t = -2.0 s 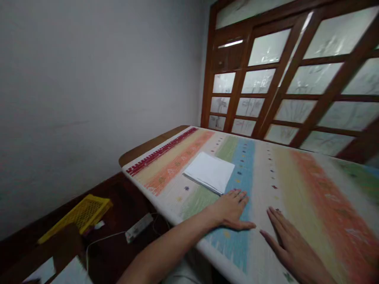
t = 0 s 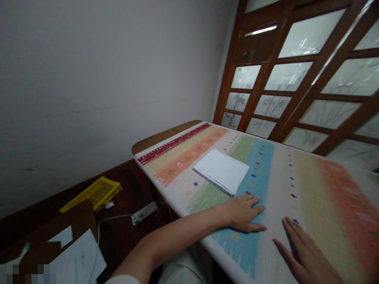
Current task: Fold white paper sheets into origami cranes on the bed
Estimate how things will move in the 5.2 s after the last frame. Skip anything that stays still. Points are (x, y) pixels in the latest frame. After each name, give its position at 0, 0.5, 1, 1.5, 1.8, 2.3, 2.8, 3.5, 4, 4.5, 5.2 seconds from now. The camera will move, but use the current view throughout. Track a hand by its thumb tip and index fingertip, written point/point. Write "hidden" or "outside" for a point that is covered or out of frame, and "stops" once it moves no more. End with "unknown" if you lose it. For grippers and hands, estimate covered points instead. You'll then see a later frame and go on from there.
white paper sheet: (221, 170) (221, 170) (224, 170) (220, 169) (221, 166) (250, 198) (265, 224) (267, 214) (265, 215) (270, 218) (265, 221)
left hand: (268, 233)/(264, 208) (215, 157)/(212, 152) (218, 171)/(219, 160) (220, 188)/(224, 176) (213, 179)/(225, 176) (239, 212)/(267, 208) (247, 235)/(287, 244) (237, 202)/(243, 194) (241, 214)/(244, 210) (251, 232)/(262, 240) (249, 243)/(264, 223)
right hand: (278, 242)/(282, 221) (278, 238)/(277, 221) (284, 237)/(276, 218) (281, 232)/(272, 217) (282, 233)/(273, 219) (294, 239)/(284, 212) (316, 257)/(295, 236) (315, 248)/(307, 228) (303, 248)/(297, 239) (299, 241)/(289, 237) (290, 244)/(283, 230)

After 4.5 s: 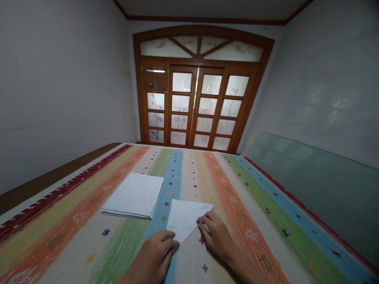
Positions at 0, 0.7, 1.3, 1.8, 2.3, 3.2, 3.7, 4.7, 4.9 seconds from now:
white paper sheet: (185, 219) (183, 224) (184, 215) (183, 213) (184, 213) (184, 211) (187, 221) (191, 227) (192, 226)
left hand: (172, 248)/(181, 248) (172, 263)/(180, 229) (171, 227)/(177, 228) (167, 222)/(175, 215) (170, 232)/(175, 224) (172, 208)/(177, 210) (174, 218)/(177, 210) (172, 230)/(188, 222) (177, 235)/(190, 224)
right hand: (201, 225)/(197, 226) (198, 232)/(193, 223) (193, 226)/(190, 227) (194, 220)/(191, 222) (195, 224)/(191, 224) (198, 217)/(194, 209) (206, 207)/(204, 204) (207, 217)/(205, 198) (208, 212)/(214, 197)

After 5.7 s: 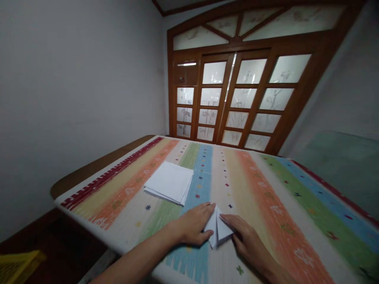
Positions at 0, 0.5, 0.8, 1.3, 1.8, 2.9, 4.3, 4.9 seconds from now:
white paper sheet: (217, 226) (220, 230) (221, 228) (217, 219) (217, 228) (212, 222) (215, 210) (221, 202)
left hand: (212, 238)/(218, 209) (220, 236)/(219, 219) (227, 240)/(225, 218) (235, 247)/(230, 219) (215, 240)/(220, 215) (208, 237)/(215, 209) (205, 210)/(208, 213) (213, 204)/(214, 208)
right hand: (233, 234)/(218, 218) (231, 238)/(222, 227) unknown

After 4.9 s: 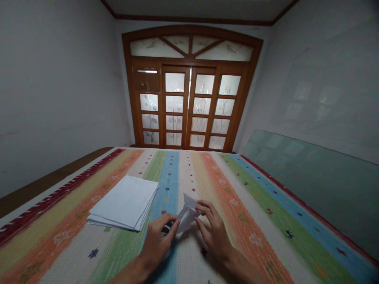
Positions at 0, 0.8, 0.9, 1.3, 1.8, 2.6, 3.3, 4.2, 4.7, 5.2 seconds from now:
white paper sheet: (187, 215) (187, 221) (186, 222) (187, 227) (185, 229) (182, 221) (178, 214) (183, 222) (183, 223) (185, 219)
left hand: (179, 221)/(181, 224) (182, 228)/(183, 223) (182, 231)/(185, 221) (183, 238)/(190, 225) (176, 233)/(188, 221) (170, 213)/(175, 210) (164, 211)/(167, 208) (171, 209)/(168, 211) (170, 213)/(169, 209) (171, 213)/(169, 210)
right hand: (199, 217)/(194, 210) (198, 226)/(194, 221) (197, 229)/(192, 222) (196, 231)/(187, 227) (192, 233)/(183, 235) (200, 226)/(192, 229) (202, 221)/(196, 223) (199, 213)/(201, 212) (201, 217)/(199, 214) (202, 210)/(202, 211)

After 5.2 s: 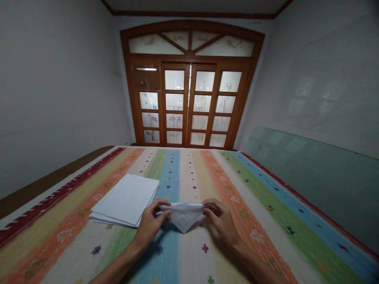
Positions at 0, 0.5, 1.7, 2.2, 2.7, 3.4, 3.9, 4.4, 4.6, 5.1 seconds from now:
white paper sheet: (185, 216) (186, 214) (185, 220) (184, 219) (186, 220) (188, 242) (188, 237) (186, 221) stops
left hand: (172, 210)/(170, 208) (178, 229)/(180, 224) (177, 238)/(183, 218) (179, 232)/(182, 207) (170, 233)/(180, 217) (169, 235)/(181, 238) (186, 252)/(186, 214) (184, 233)/(185, 202) (183, 229)/(182, 202) (177, 225)/(178, 200)
right hand: (203, 208)/(203, 208) (203, 214)/(195, 210) (200, 220)/(192, 223) (203, 216)/(197, 218) (208, 219)/(207, 224) (198, 244)/(191, 225) (189, 245)/(186, 213) (187, 227)/(186, 202) (191, 225)/(191, 201) (193, 221)/(194, 200)

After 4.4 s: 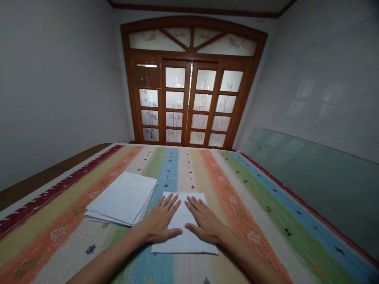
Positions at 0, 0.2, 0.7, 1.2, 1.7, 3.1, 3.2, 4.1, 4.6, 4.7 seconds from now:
white paper sheet: (184, 222) (184, 222) (184, 222) (184, 221) (183, 221) (184, 201) (184, 202) (183, 203) stops
left hand: (181, 233)/(183, 202) (180, 229)/(180, 201) (174, 225)/(175, 200) (170, 222)/(178, 219) (149, 231)/(170, 218) (162, 203)/(165, 196) (162, 202)/(165, 200) (172, 220)/(180, 213) (164, 210)/(167, 198) (165, 210)/(168, 200)
right hand: (184, 227)/(183, 202) (188, 225)/(188, 201) (190, 221)/(192, 200) (197, 216)/(193, 202) (219, 229)/(198, 217) (203, 207)/(206, 214) (203, 208)/(206, 214) (195, 219)/(187, 212) (188, 230)/(182, 217) (188, 230)/(182, 217)

